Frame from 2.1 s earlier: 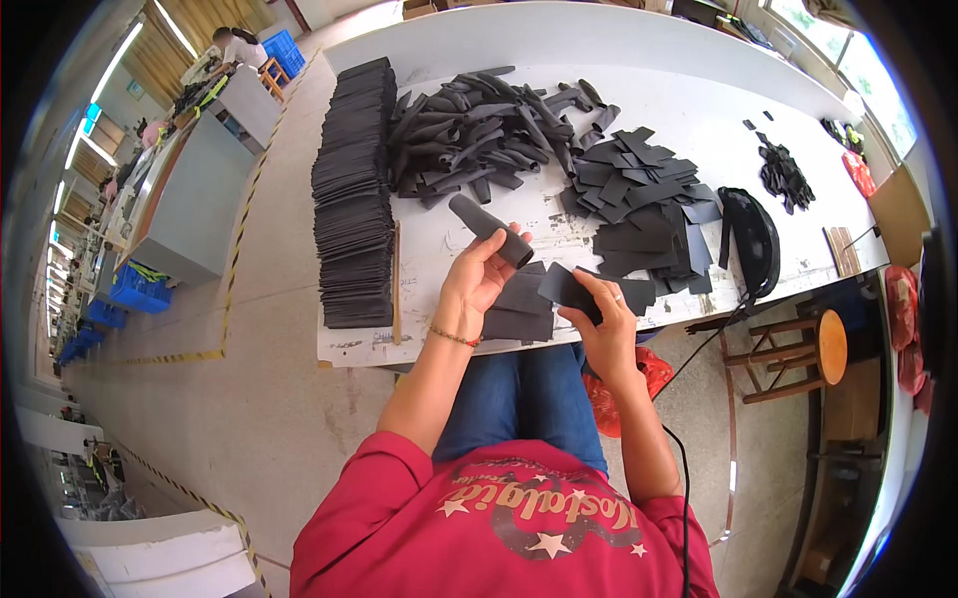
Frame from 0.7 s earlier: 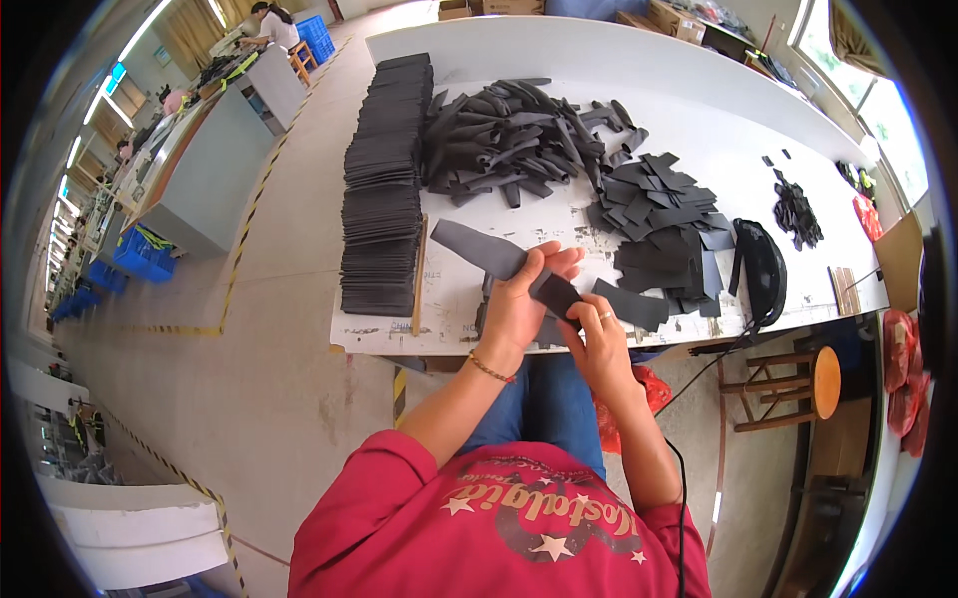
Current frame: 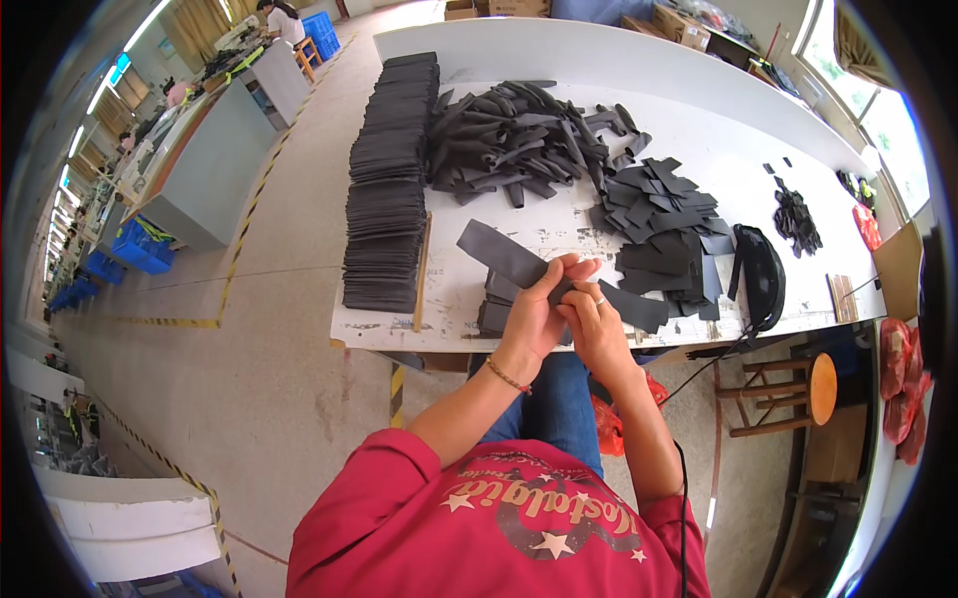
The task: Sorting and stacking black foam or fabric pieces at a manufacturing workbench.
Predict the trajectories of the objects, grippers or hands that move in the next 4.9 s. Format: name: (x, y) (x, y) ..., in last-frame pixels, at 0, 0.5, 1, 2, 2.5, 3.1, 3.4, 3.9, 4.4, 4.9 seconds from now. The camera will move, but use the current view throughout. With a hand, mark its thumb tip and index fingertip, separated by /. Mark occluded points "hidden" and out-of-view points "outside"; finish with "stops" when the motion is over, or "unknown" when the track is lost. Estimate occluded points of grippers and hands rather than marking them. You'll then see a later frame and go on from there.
dark gray fabric sleeve: (516, 263) (519, 264) (516, 266) (506, 263) (527, 284) (523, 271) (527, 282) (521, 288) (526, 293) (558, 330)
left hand: (552, 260)/(575, 259) (513, 239)/(536, 232) (518, 245)/(539, 240) (494, 238)/(519, 227) (469, 236)/(490, 225) (508, 268)/(515, 269) (488, 267)/(491, 267) (487, 268)/(492, 276) (486, 271)/(485, 276) (532, 298)/(535, 298)
right hand: (565, 314)/(570, 302) (570, 311)/(577, 302) (568, 305)/(571, 302) (564, 284)/(568, 288) (566, 294)/(569, 294) (568, 301)/(573, 284) (570, 298)/(565, 301) (566, 298)/(561, 301) (578, 294)/(562, 303) (556, 288)/(553, 288)

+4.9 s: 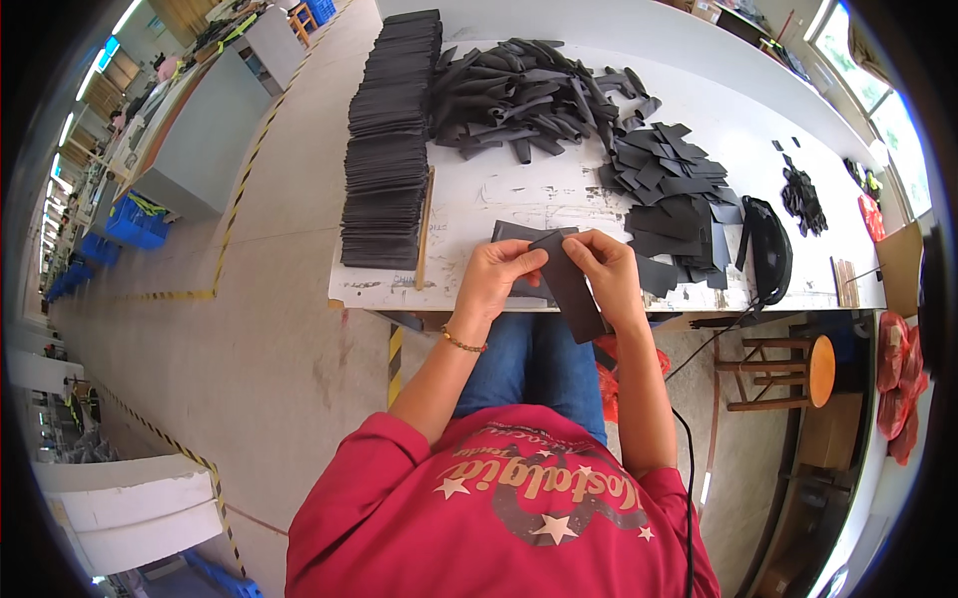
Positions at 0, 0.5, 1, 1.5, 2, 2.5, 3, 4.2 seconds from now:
dark gray fabric sleeve: (569, 287) (560, 290) (528, 248) (548, 258) (548, 258) (548, 258) (548, 258) hidden
dark gray fabric sleeve: hidden hidden hidden hidden hidden (568, 129) (548, 213) (539, 218)
flat black insert strip: (650, 274) (650, 274) (650, 274) (650, 274) (638, 267) (671, 238) (622, 253) (600, 268)
left hand: (543, 253)/(545, 253) (535, 250)/(537, 252) (484, 231)/(485, 231) (497, 229)/(482, 225) (522, 109)/(533, 120) (568, 140)/(567, 139) (551, 203)/(546, 196) (549, 214)/(548, 206)
right hand: (568, 243)/(563, 244) (571, 243)/(565, 253) (580, 267)/(573, 269) (599, 260)/(606, 262) (624, 291)/(627, 279) (669, 261)/(682, 246) (605, 276)/(623, 244) (588, 290)/(596, 259)

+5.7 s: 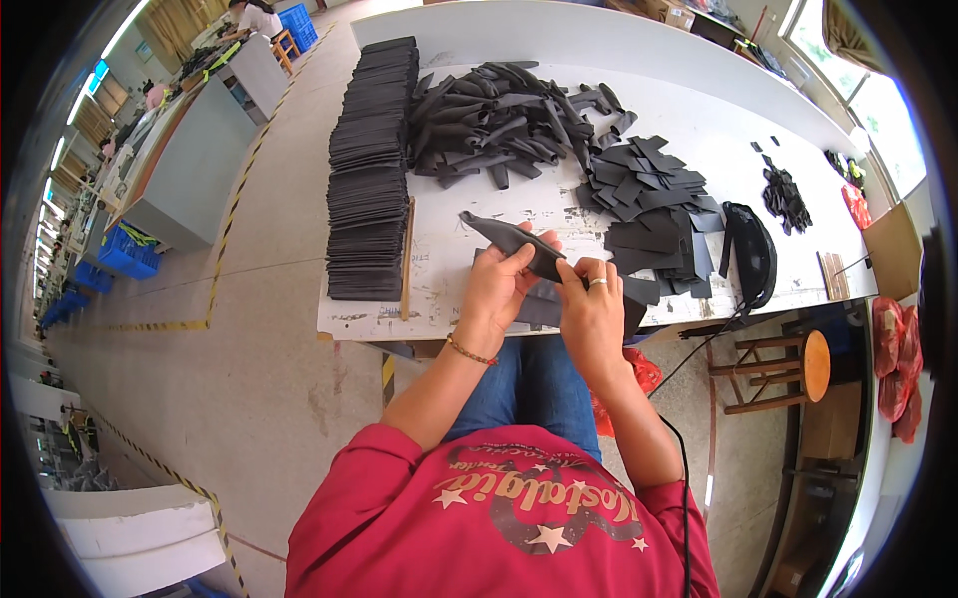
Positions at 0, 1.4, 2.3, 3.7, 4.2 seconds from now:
dark gray fabric sleeve: (513, 244) (506, 251) (480, 251) (503, 259) (505, 260)
flat black insert strip: (606, 298) (600, 290) (541, 291) hidden hidden
left hand: (531, 243)/(533, 230) (512, 244)/(522, 235) (525, 247)/(539, 249) (503, 239)/(527, 230) (494, 231)/(521, 218)
right hand: (565, 291)/(568, 263) (572, 293)/(569, 265) (546, 312)/(557, 290) (561, 298)/(564, 292) (566, 279)/(572, 278)

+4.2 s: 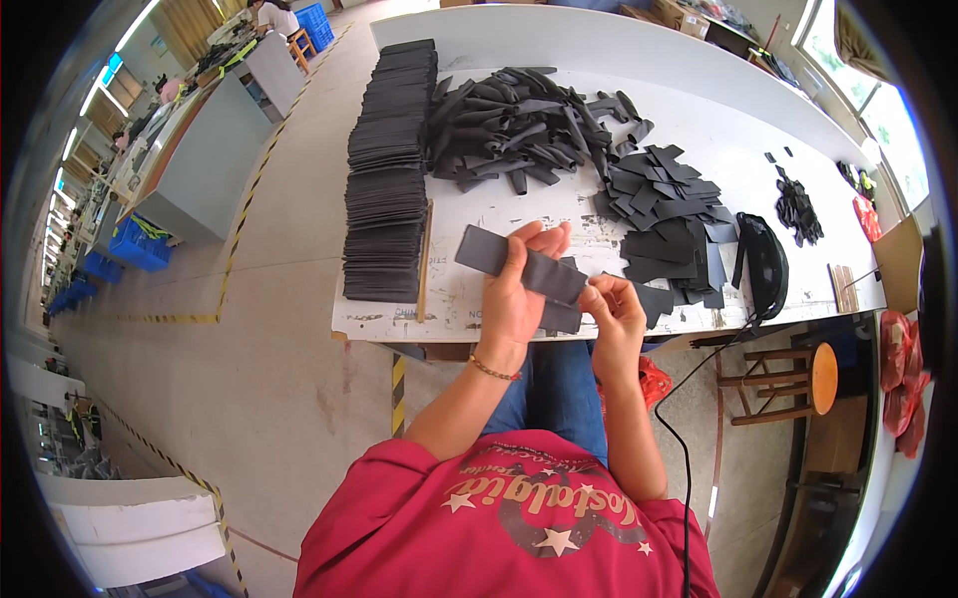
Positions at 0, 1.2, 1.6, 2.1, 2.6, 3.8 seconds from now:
dark gray fabric sleeve: (521, 265) (519, 266) (528, 279) (536, 267) (541, 292) (541, 292)
flat black insert strip: (650, 300) (650, 300) (650, 300) (650, 300) (650, 300) (637, 260)
left hand: (511, 236)/(538, 223) (483, 239)/(498, 228) (484, 252)/(496, 245) (483, 226)/(492, 230) (496, 212)/(492, 216) (556, 194)/(564, 193)
right hand: (581, 284)/(587, 283) (567, 285)/(572, 280) (580, 297)/(587, 291) (587, 265)/(584, 271) (601, 284)/(609, 280) (622, 277)/(642, 265)

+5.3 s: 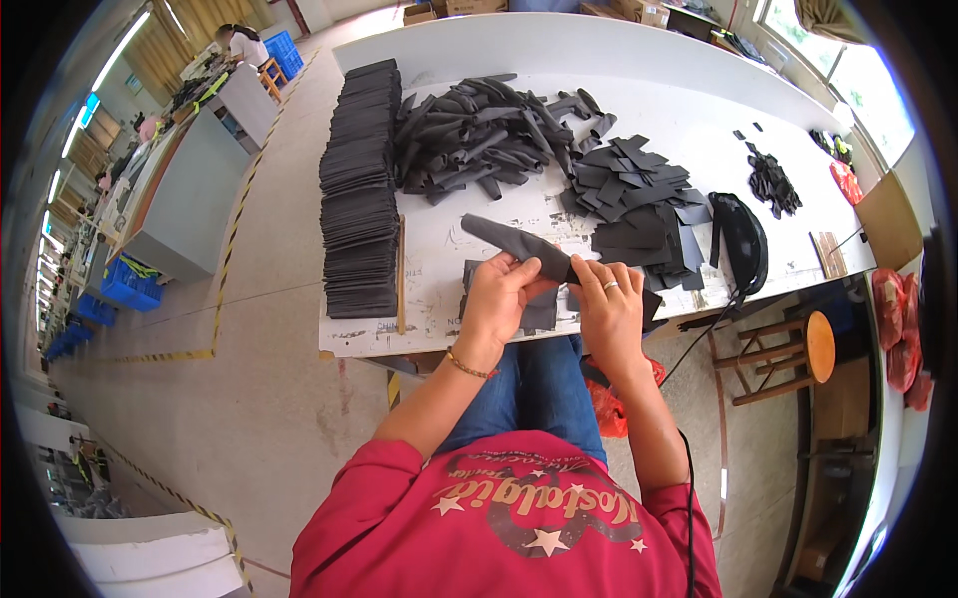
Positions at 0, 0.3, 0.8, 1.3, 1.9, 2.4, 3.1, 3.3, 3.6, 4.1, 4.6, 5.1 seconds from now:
dark gray fabric sleeve: (513, 242) (485, 253) (465, 258) (452, 258) (473, 272) (470, 277) (458, 272) (465, 277) (481, 279) (496, 267) (503, 310) (510, 302)
flat black insert strip: (603, 286) (548, 289) (524, 288) (523, 293) hidden hidden hidden hidden hidden hidden hidden hidden
left hand: (536, 256)/(547, 248) (534, 251)/(543, 243) (512, 255)/(526, 249) (488, 249)/(506, 249) (474, 247)/(499, 238) (486, 261)/(510, 250) (468, 252)/(496, 239) (466, 253)/(495, 241) (479, 258)/(508, 248) (480, 266)/(485, 268) (471, 302)/(468, 306) (489, 295)/(483, 284)
right hand: (577, 288)/(578, 258) (548, 305)/(559, 270) (530, 304)/(536, 292) (535, 316)/(542, 296) (538, 313)/(543, 302) (532, 309)/(533, 300) (518, 292)/(526, 292) (535, 287)/(534, 293) (540, 290)/(537, 294) (547, 297)/(550, 280) (549, 312)/(554, 310) (543, 302)/(558, 297)

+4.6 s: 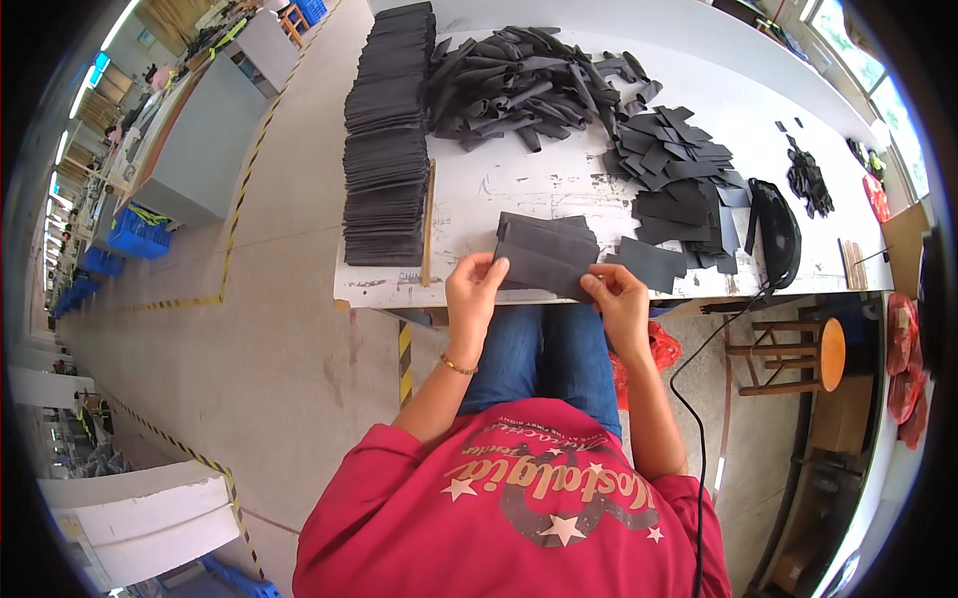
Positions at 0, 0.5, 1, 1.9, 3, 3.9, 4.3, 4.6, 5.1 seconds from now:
dark gray fabric sleeve: hidden hidden hidden hidden (492, 116) (559, 204) (519, 195) (516, 201) (525, 208)
flat black insert strip: (650, 263) (650, 263) (650, 263) (650, 263) (656, 260) (609, 246) (594, 236) (580, 260) (616, 258)
left hand: (506, 257)/(502, 261) (526, 251)/(521, 238) (555, 233)/(558, 213) (554, 230)/(553, 207) (487, 108)/(487, 111) (565, 221)/(570, 204) (534, 197)/(539, 195) (522, 192)/(529, 191) (544, 209)/(546, 201)
right hand: (587, 276)/(592, 275) (579, 265)/(595, 261) (578, 269)/(591, 254) (573, 240)/(584, 209) (667, 273)/(666, 263) (597, 266)/(611, 259) (598, 266)/(615, 253) (574, 273)/(581, 244) (582, 255)/(588, 229)

